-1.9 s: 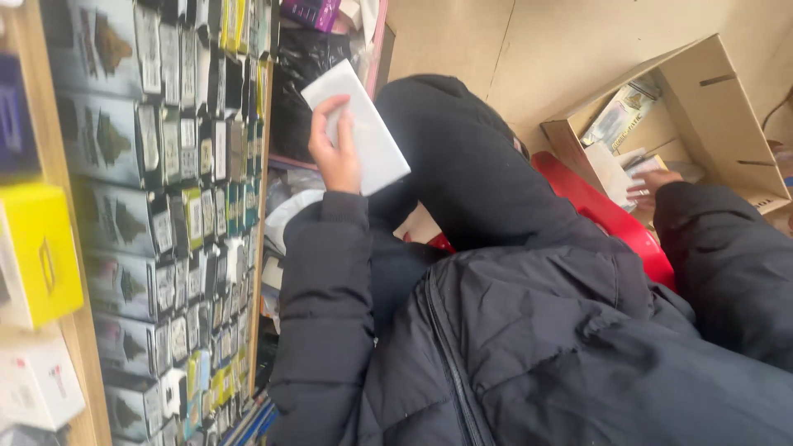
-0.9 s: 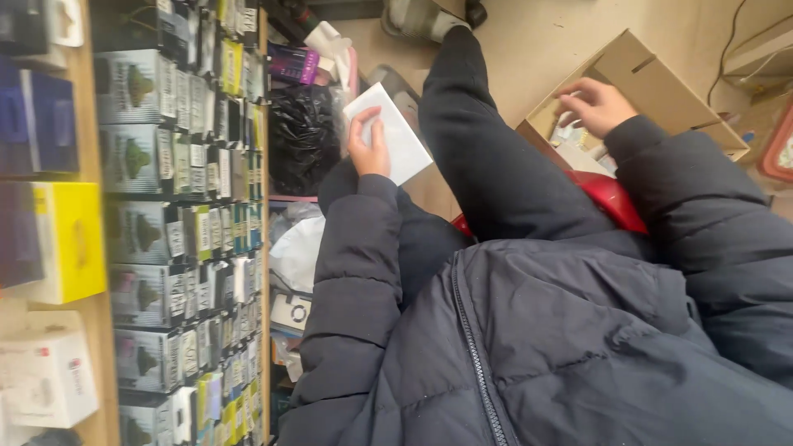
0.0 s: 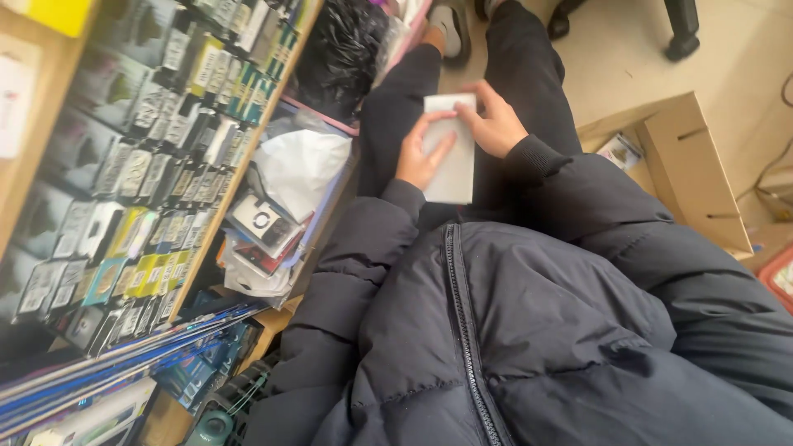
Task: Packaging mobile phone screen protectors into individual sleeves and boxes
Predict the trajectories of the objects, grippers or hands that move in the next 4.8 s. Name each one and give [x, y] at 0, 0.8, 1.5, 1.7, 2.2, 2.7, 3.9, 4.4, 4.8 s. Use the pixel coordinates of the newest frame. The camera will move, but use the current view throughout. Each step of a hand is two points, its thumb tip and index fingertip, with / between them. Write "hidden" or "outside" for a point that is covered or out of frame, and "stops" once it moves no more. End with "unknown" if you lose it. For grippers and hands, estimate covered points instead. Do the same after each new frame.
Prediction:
white translucent sleeve: [451, 149] [453, 137] [458, 145] [460, 146] [461, 141] [462, 151] [445, 165] [438, 157] [437, 156]
black screen protector with gold logo: hidden hidden hidden hidden hidden [488, 102] [482, 89] stops
left hand: [454, 134]/[454, 116] [453, 131]/[450, 141] [451, 133]/[418, 96] [452, 135]/[419, 90] [448, 133]/[450, 137] [458, 136]/[456, 138] [440, 131]/[449, 132] [437, 124]/[441, 126] [438, 125]/[442, 129]
right hand: [459, 106]/[459, 96] [477, 106]/[482, 84] [478, 97]/[482, 82] [480, 98]/[480, 88] [495, 76]/[487, 92] [493, 79]/[493, 79] [495, 73]/[489, 74] [450, 133]/[432, 122] [459, 116]/[454, 95]

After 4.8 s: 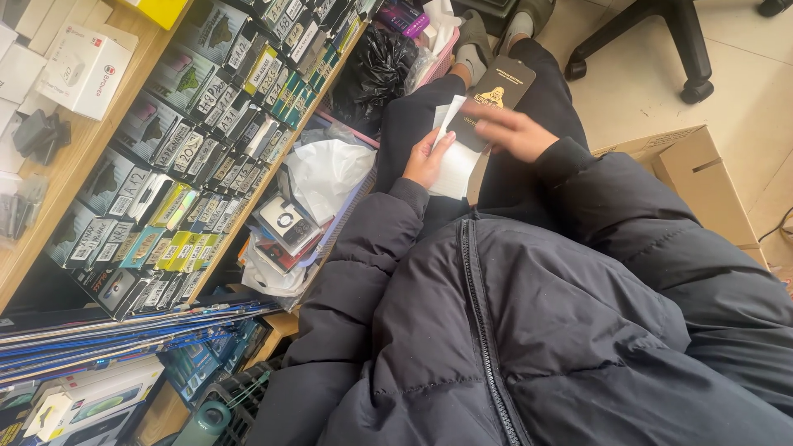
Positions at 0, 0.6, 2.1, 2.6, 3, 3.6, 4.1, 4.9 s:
black screen protector with gold logo: [493, 99] [489, 101] [478, 101] [471, 95] [480, 99] [488, 106] stops
left hand: [457, 133]/[460, 139] [453, 131]/[456, 135] [442, 130]/[451, 127] [441, 125]/[444, 133] [446, 128]/[448, 136] [449, 135]/[454, 139] [451, 137]/[461, 133] [454, 134]/[457, 133]
right hand: [476, 122]/[472, 106] [466, 141]/[449, 134] [494, 103]/[504, 65] [483, 117]/[470, 99] [472, 134]/[458, 122] [482, 117]/[467, 100] [495, 101]/[506, 64] [469, 138]/[450, 128]

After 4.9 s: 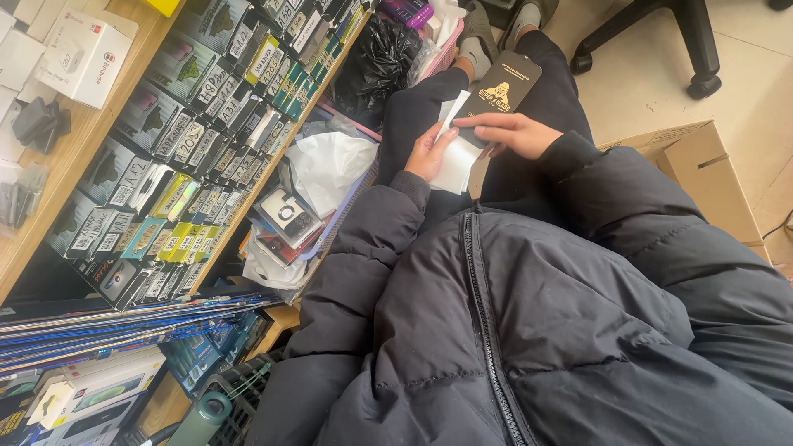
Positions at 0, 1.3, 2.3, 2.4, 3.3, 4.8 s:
black screen protector with gold logo: [497, 98] [489, 95] [488, 96] [490, 95] [495, 101] [481, 90]
right hand: [474, 130]/[455, 120] [488, 107]/[480, 84] [502, 92]/[503, 60] [480, 126]/[461, 104] [499, 97]/[506, 57] [476, 135]/[455, 130]

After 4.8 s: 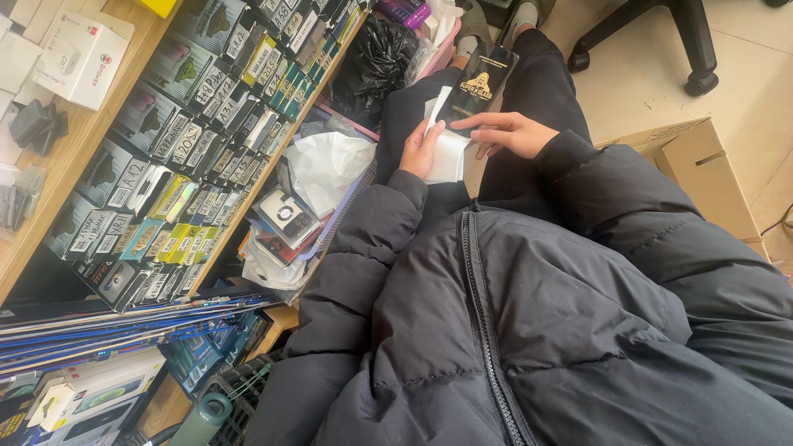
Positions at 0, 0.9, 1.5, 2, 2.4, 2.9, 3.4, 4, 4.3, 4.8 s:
white translucent sleeve: [446, 152] [452, 157] [459, 157] [455, 160] [460, 170] [465, 160] [465, 158] [465, 158] [463, 157] [469, 142]
white translucent sleeve: [430, 108] [441, 110] stops
black screen protector with gold logo: [478, 89] [493, 98] [490, 88] [487, 98] [483, 108] [525, 60] [500, 77] [488, 99] [482, 98] [490, 79]
left hand: [441, 122]/[450, 123] [454, 125]/[457, 124] [455, 126]/[463, 128] [449, 123]/[452, 118] [458, 127]/[471, 125] [461, 132]/[469, 130] [456, 127]/[463, 136] [460, 127]/[472, 129] [456, 126]/[468, 131] [459, 127]/[465, 138]
right hand: [474, 134]/[453, 129] [474, 135]/[457, 120] [495, 96]/[489, 93] [496, 98]/[491, 102] [492, 104]/[490, 112] [526, 69]/[527, 60] [500, 91]/[505, 92] [493, 113]/[507, 62] [489, 116]/[494, 77] [500, 94]/[503, 66]

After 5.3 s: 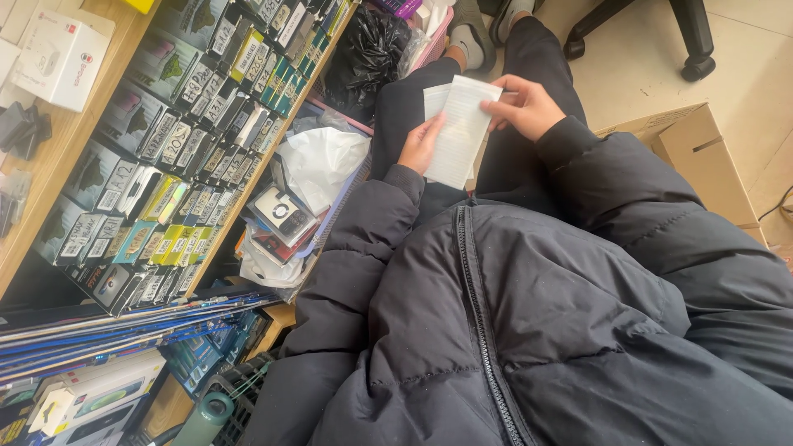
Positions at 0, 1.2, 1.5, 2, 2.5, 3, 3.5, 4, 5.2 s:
white translucent sleeve: [463, 133] [628, 223] [628, 206] [627, 228] hidden hidden hidden hidden hidden
white translucent sleeve: [435, 103] [459, 150] [457, 150] [457, 149] [454, 148] [459, 143] [465, 148] [469, 147] [451, 148]
left hand: [443, 115]/[455, 112] [462, 134]/[476, 136] [460, 132]/[474, 135] [460, 132]/[474, 135] [451, 145]/[468, 134] [457, 138]/[446, 96] [466, 144]/[464, 125] [469, 140]/[465, 135] [451, 118]/[455, 126]
right hand: [482, 104]/[485, 100] [647, 211]/[648, 207] [653, 197]/[656, 191] [601, 239]/[608, 227] [623, 152]/[631, 153] [482, 83]/[473, 88] [491, 91]/[488, 100] [488, 94]/[489, 96] [490, 75]/[496, 92]

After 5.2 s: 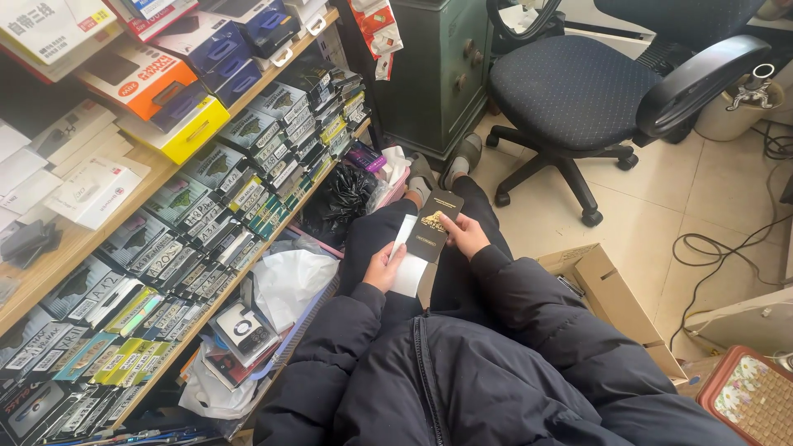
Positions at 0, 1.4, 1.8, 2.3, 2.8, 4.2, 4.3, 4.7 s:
left hand: [407, 242]/[411, 249] [405, 243]/[405, 244] [404, 244]/[406, 250] [404, 244]/[406, 248] [404, 244]/[406, 248] [395, 242]/[391, 238] stops
right hand: [436, 213]/[441, 225] [433, 220]/[437, 195] [423, 235]/[418, 212] [425, 231]/[424, 205] [431, 229]/[433, 203] [414, 242]/[403, 240] [414, 249]/[404, 251] [427, 229]/[421, 214]

